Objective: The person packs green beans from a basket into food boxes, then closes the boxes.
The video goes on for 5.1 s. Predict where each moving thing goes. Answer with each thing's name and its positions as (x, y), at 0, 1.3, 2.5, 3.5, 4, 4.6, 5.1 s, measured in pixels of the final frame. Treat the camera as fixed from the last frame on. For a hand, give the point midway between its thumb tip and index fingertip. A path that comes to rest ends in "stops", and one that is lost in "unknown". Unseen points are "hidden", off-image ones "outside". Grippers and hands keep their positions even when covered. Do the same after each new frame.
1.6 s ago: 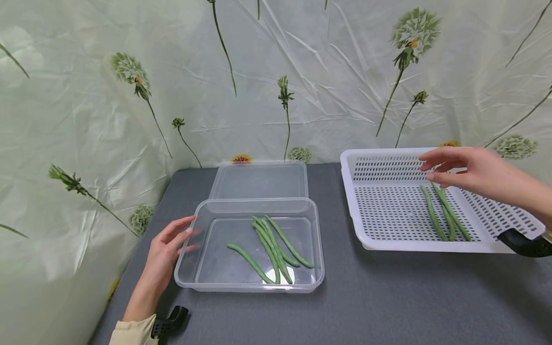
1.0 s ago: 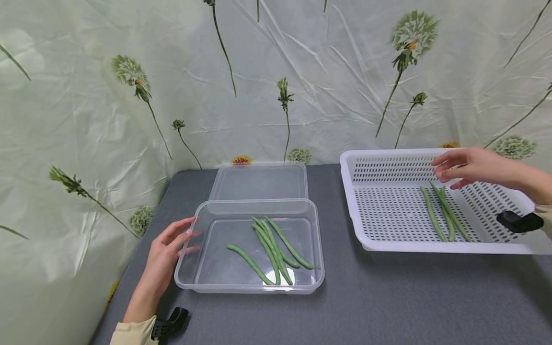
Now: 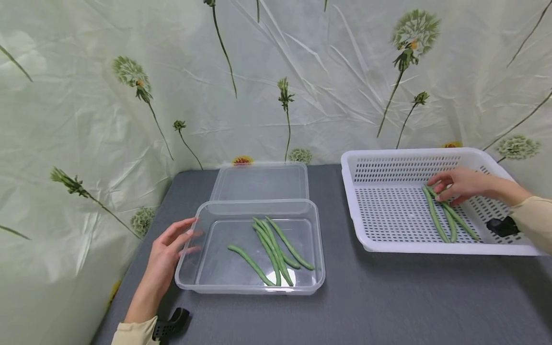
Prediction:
green bean: (455, 215) (433, 199) (424, 183) (405, 182) (386, 196) (353, 209) (323, 217)
right hand: (433, 193) (423, 181) (421, 167) (402, 167) (381, 179) (350, 191) (320, 206)

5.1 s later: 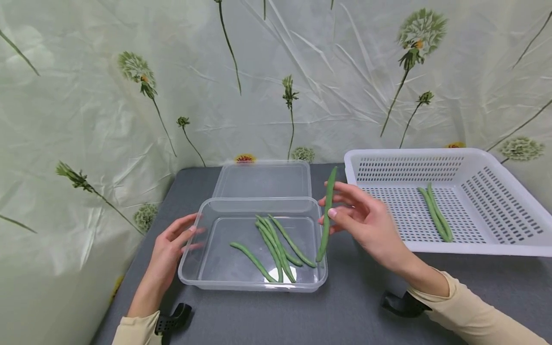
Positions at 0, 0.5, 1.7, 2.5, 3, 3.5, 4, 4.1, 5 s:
green bean: (328, 215) (301, 224) (262, 247) (262, 255) stops
right hand: (325, 204) (296, 212) (256, 240) (264, 227) (300, 216) (344, 197) (393, 173) (400, 170) (425, 181)

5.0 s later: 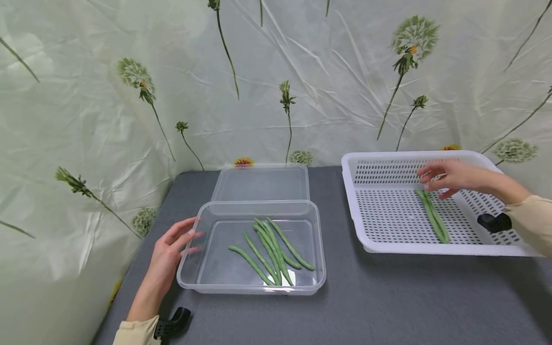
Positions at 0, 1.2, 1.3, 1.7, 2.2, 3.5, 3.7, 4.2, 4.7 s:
green bean: (436, 215) (432, 219) (432, 219) (435, 215) (430, 199) (411, 184) (401, 188) (365, 204) (327, 230)
right hand: (421, 183) (414, 203) (415, 204) (416, 200) (417, 183) (404, 174) (394, 178) (364, 193) (325, 218)

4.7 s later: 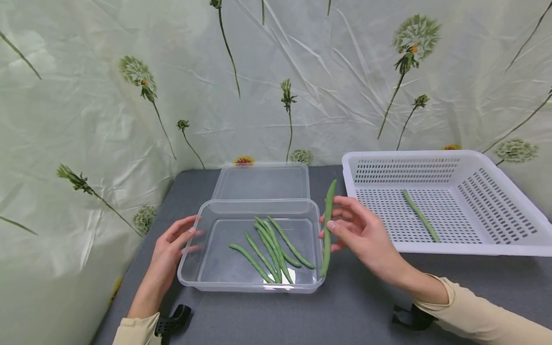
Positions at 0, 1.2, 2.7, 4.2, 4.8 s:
green bean: (328, 228) (282, 234) (286, 246) stops
right hand: (325, 217) (272, 226) (310, 219) (407, 180) (414, 196)

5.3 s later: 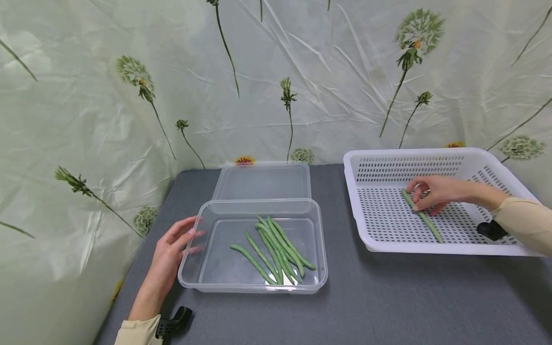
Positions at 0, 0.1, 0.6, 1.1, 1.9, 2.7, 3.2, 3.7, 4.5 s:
green bean: (423, 215) (424, 215) (424, 210) (427, 197) (427, 192) (405, 199) (379, 208) (332, 221) (279, 244)
right hand: (411, 202) (410, 203) (407, 198) (410, 184) (416, 177) (399, 184) (372, 191) (326, 205) (266, 235)

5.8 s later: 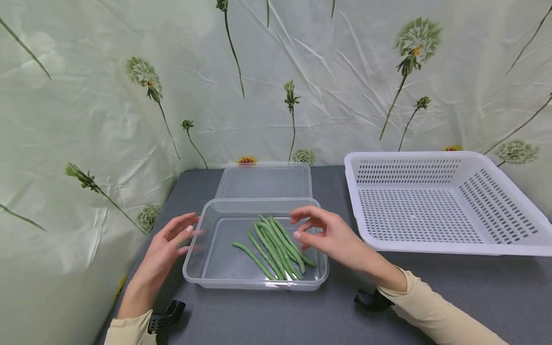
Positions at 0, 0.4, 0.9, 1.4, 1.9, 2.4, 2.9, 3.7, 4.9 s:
clear plastic box lid: (265, 182) (265, 182) (265, 182) (265, 182) (265, 182) (265, 182) (265, 182) (265, 182) (267, 171)
left hand: (189, 222) (196, 216) (243, 210) (225, 205) (209, 192) (207, 182) (212, 186) (217, 190) (214, 191)
right hand: (290, 228) (357, 194) (386, 206) (360, 203) (317, 201) (302, 191) (310, 182) stops

